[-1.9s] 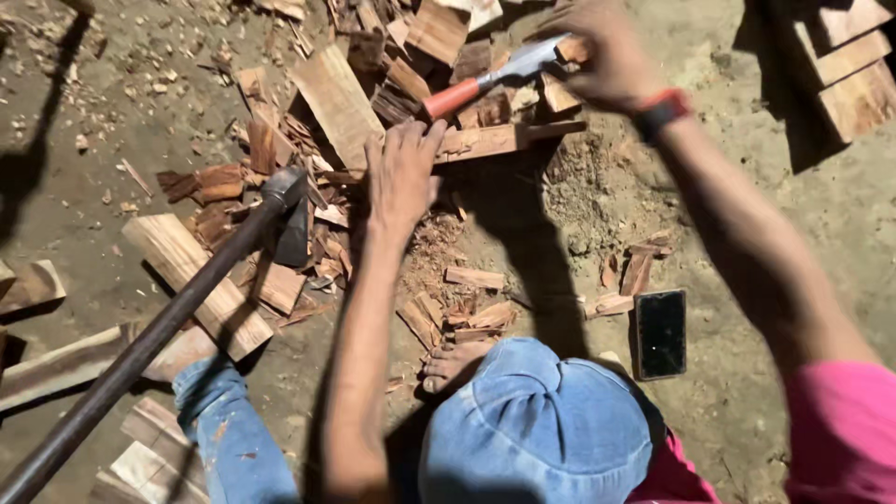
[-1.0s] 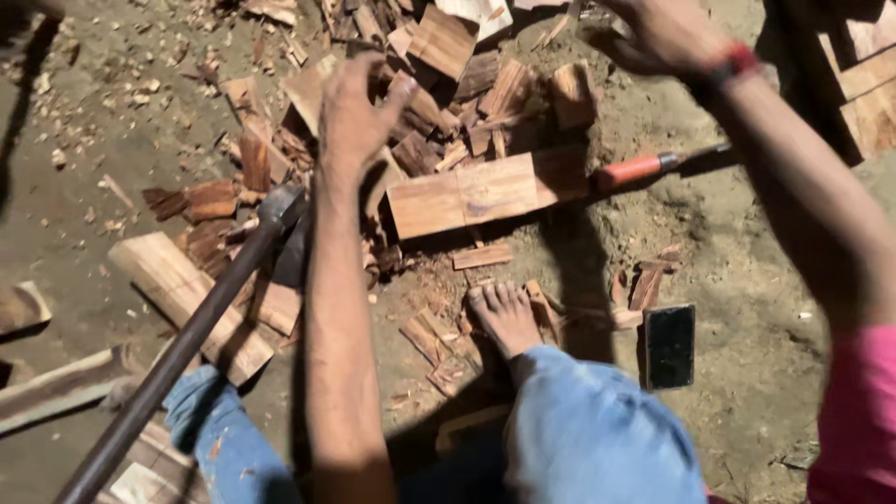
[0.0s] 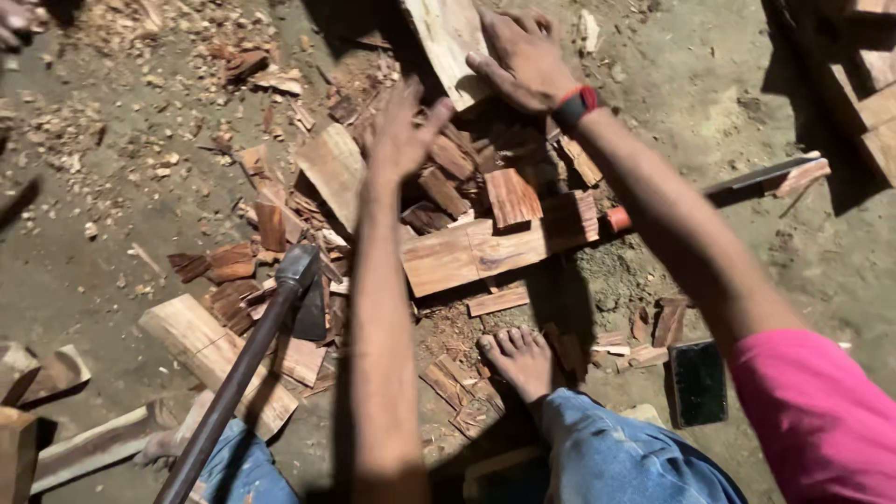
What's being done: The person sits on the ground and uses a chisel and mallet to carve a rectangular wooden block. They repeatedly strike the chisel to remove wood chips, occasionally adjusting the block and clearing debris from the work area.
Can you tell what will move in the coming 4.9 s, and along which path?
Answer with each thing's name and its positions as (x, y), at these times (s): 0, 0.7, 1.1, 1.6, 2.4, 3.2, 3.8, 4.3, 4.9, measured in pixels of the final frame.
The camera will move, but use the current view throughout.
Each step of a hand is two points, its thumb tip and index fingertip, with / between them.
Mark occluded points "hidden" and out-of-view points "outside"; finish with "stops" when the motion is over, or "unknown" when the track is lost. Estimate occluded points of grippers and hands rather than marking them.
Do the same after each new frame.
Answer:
rectangular pinkish wooden block with scored lines: (500, 245) (500, 245) (500, 245) (500, 245) (500, 245) (500, 245) (500, 245) (510, 318) (595, 160)
bunch of dark brown wood chunks: (455, 161) (491, 169) (484, 175) hidden hidden hidden hidden hidden hidden
handful of reddish wood offcuts: hidden (631, 175) (631, 175) (631, 175) (594, 191) (551, 226) (577, 246) hidden hidden
handful of small wood chips: hidden hidden hidden hidden (474, 219) (474, 219) (474, 219) (474, 219) (509, 252)
left hand: (460, 97)/(414, 67) (467, 225)/(444, 147) (457, 224)/(434, 167) (539, 25)/outside (452, 234)/(445, 192) (422, 166)/(401, 109) (440, 242)/(439, 213) (430, 231)/(421, 209) (454, 256)/(493, 217)
right hand: (461, 43)/outside (536, 221)/(533, 125) (521, 207)/(516, 126) (566, 220)/(551, 158) (587, 204)/(578, 154) (559, 244)/(522, 194) (584, 268)/(559, 216) (574, 370)/(547, 324) (548, 238)/(525, 193)

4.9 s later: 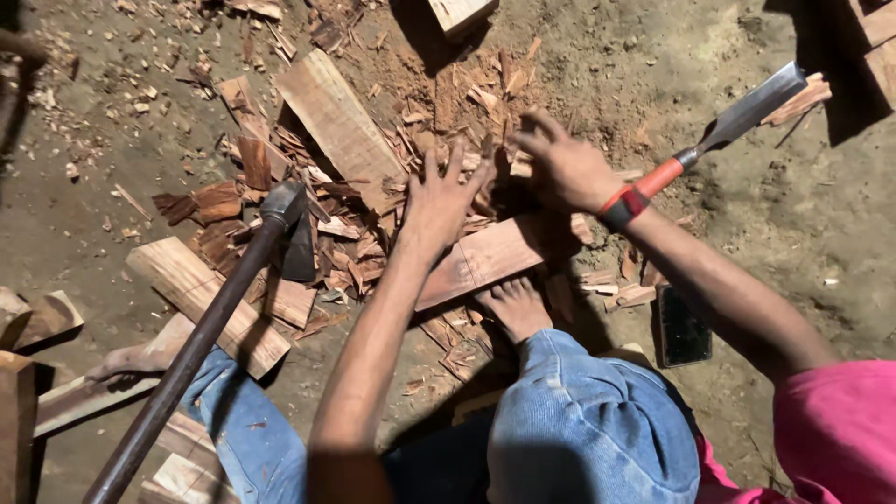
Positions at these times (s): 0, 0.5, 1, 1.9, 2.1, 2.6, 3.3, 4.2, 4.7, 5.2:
axe with long dark handle: (193, 350) (193, 350) (193, 350) (286, 469) (307, 456) stops
handful of small wood chips: (497, 179) (521, 165) hidden hidden hidden hidden hidden hidden hidden hidden
handful of thin wood splinters: (455, 340) (455, 340) (455, 340) (455, 340) (451, 321) (463, 241) (461, 245) (500, 233) (512, 203) hidden
left hand: (447, 205)/(486, 164) (473, 170)/(509, 144) (433, 108)/(405, 35) (370, 391)/(353, 366) (481, 375)/(456, 321) (446, 290)/(437, 264) (467, 262)/(428, 229) (503, 255)/(491, 228) (522, 222)/(496, 186) (387, 78)/(361, 35)
right hand: (542, 184)/(519, 138) (541, 177)/(512, 120) unknown

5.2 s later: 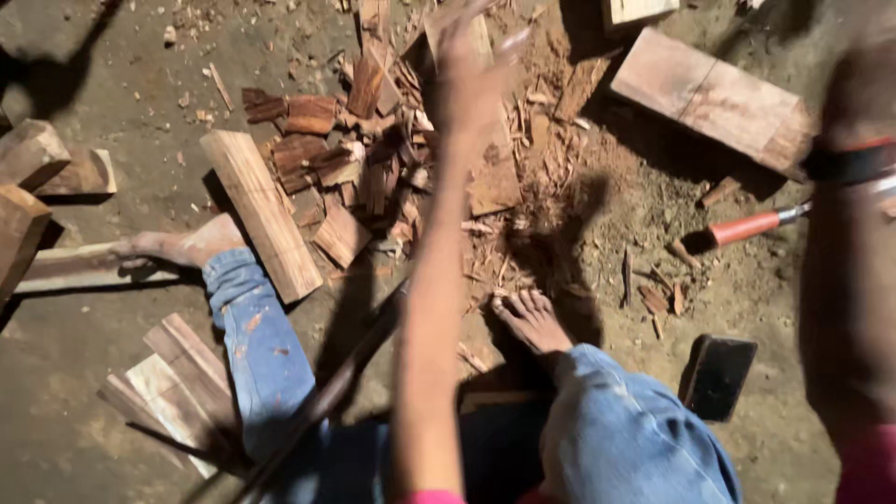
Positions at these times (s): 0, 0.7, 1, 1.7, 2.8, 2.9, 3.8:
long tan plank with rough end: (484, 133) (510, 94) (529, 74) (512, 83) (476, 97) stops
large bunch of reddish-brown wood chips: (347, 161) (350, 160) (344, 182) (358, 195) (388, 209) (406, 223) (439, 191)
left hand: (507, 54)/(503, 3) (452, 145)/(458, 98) (466, 195)/(468, 177) (484, 244)/(479, 232) (381, 194)/(333, 166) (394, 212)/(354, 185) (451, 191)/(418, 138)
right hand: (740, 68)/outside (478, 147)/(507, 96) (502, 119)/(526, 66) (478, 99)/(500, 43) (452, 298)/(470, 230) (437, 287)/(465, 218) (450, 232)/(450, 166)

